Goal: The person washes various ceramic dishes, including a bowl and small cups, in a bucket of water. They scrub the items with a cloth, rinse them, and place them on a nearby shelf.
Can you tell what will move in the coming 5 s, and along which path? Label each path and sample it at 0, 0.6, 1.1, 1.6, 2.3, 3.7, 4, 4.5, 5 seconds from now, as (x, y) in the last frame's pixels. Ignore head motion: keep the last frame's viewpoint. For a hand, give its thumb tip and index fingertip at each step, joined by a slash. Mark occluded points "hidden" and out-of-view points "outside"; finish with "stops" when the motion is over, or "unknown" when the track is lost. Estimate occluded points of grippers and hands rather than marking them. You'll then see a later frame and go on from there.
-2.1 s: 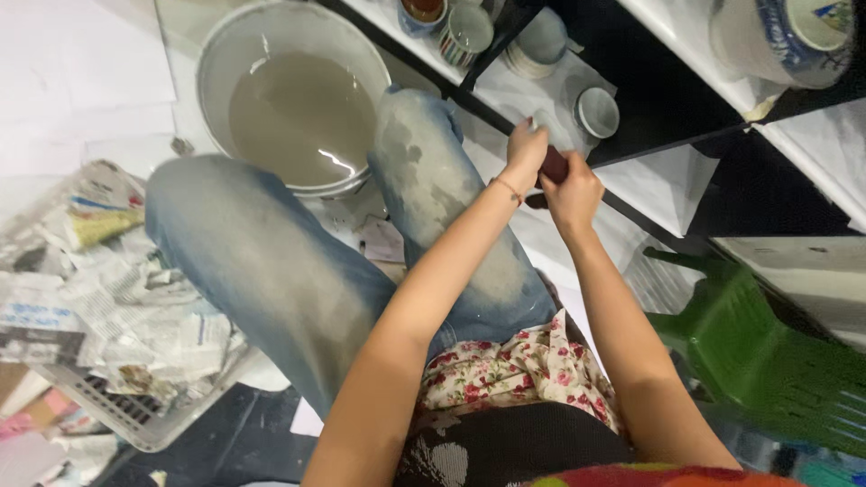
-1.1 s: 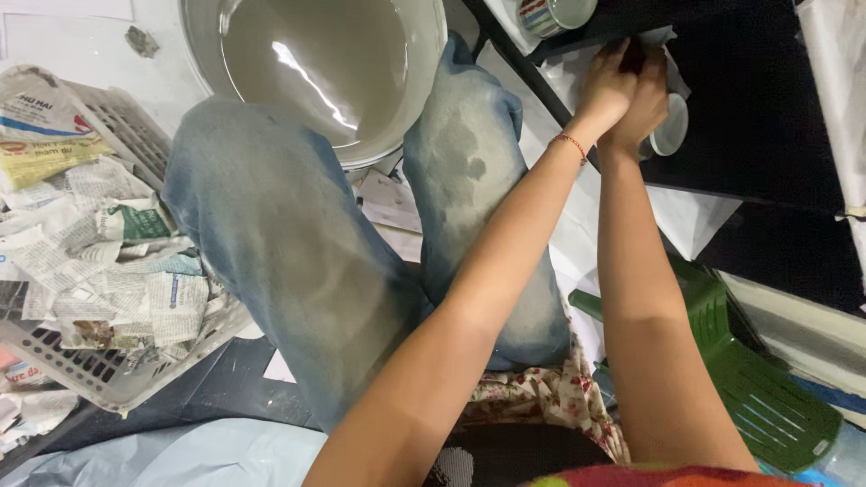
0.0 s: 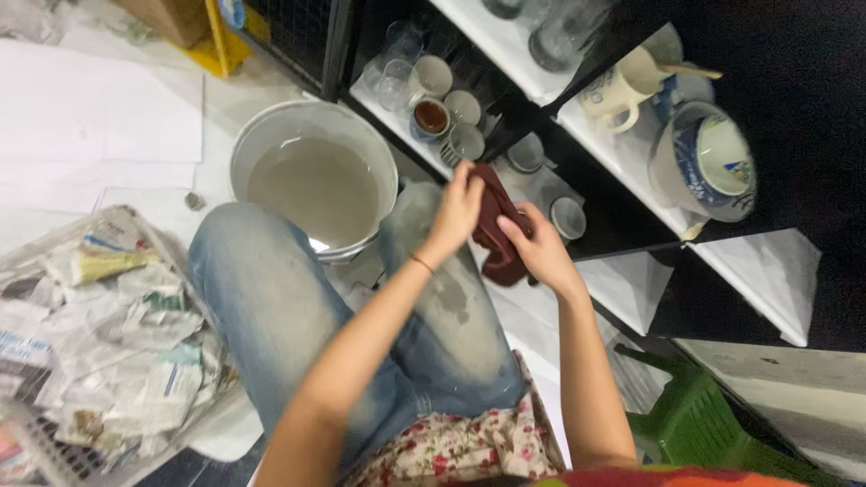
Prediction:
maroon cloth: (498, 227) (275, 189) (226, 181) (229, 201) stops
small white ceramic bowl: (525, 152) (525, 152) (525, 152) (525, 152) (525, 152) (526, 179) (548, 189) (570, 232) (570, 232)
left hand: (476, 176)/(476, 170) (236, 163)/(212, 128) (186, 170)/(144, 163) (276, 180)/(256, 149) (485, 274)/(481, 262) (515, 210)/(505, 186) (526, 227)/(526, 210) (540, 272)/(546, 239) (542, 264)/(549, 241)
right hand: (501, 223)/(506, 209) (296, 195)/(304, 190) (267, 199)/(269, 189) (289, 184)/(288, 171) (492, 243)/(486, 234) (526, 191)/(515, 197) (552, 216)/(537, 216) (580, 256)/(562, 253) (579, 254)/(564, 250)

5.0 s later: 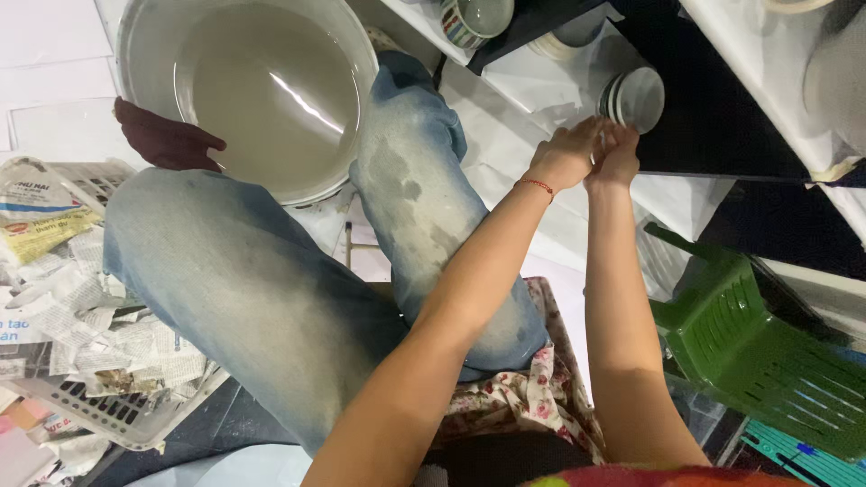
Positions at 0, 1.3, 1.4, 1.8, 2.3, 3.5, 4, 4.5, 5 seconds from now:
blue and white patterned bowl: (578, 27) (595, 88) (589, 92) (556, 131) (335, 93) (264, 99) (284, 127) (287, 121) (274, 114)
left hand: (589, 150)/(597, 116) (571, 105)/(559, 80) (566, 102)/(549, 86) (537, 137)/(536, 118) (322, 93)/(318, 86) (240, 101)/(284, 95) (256, 125)/(285, 122) (236, 114)/(264, 120) (221, 111)/(247, 116)
right hand: (636, 127)/(615, 121) (589, 85)/(578, 89) (594, 91)/(581, 96) (569, 163)/(557, 180) (382, 119)/(388, 143) (302, 143)/(265, 112) (302, 127)/(300, 121) (301, 91)/(302, 95) (292, 99)/(284, 95)

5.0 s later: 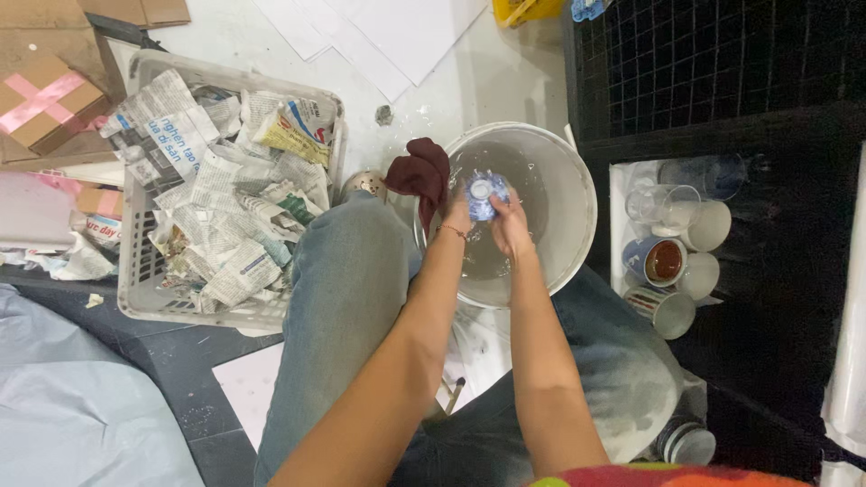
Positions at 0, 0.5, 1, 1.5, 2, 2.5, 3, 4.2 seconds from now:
maroon cloth: (421, 173) (421, 173) (421, 173) (421, 173) (421, 173) (421, 173) (437, 193) (588, 204)
blue and white patterned bowl: (484, 195) (494, 205) (487, 201) (483, 209) (514, 210) hidden hidden (543, 234)
left hand: (464, 159)/(463, 170) (488, 176)/(494, 178) (473, 173)/(472, 176) (476, 181)/(465, 196) (510, 189)/(500, 209) (495, 229)/(494, 206) (506, 236)/(509, 216) (528, 207)/(533, 186)
right hand: (498, 195)/(493, 184) (523, 198)/(510, 194) (490, 195)/(505, 185) (488, 198)/(499, 190) (511, 206)/(510, 202) (512, 248)/(523, 240) (471, 222)/(478, 213) (592, 224)/(615, 204)

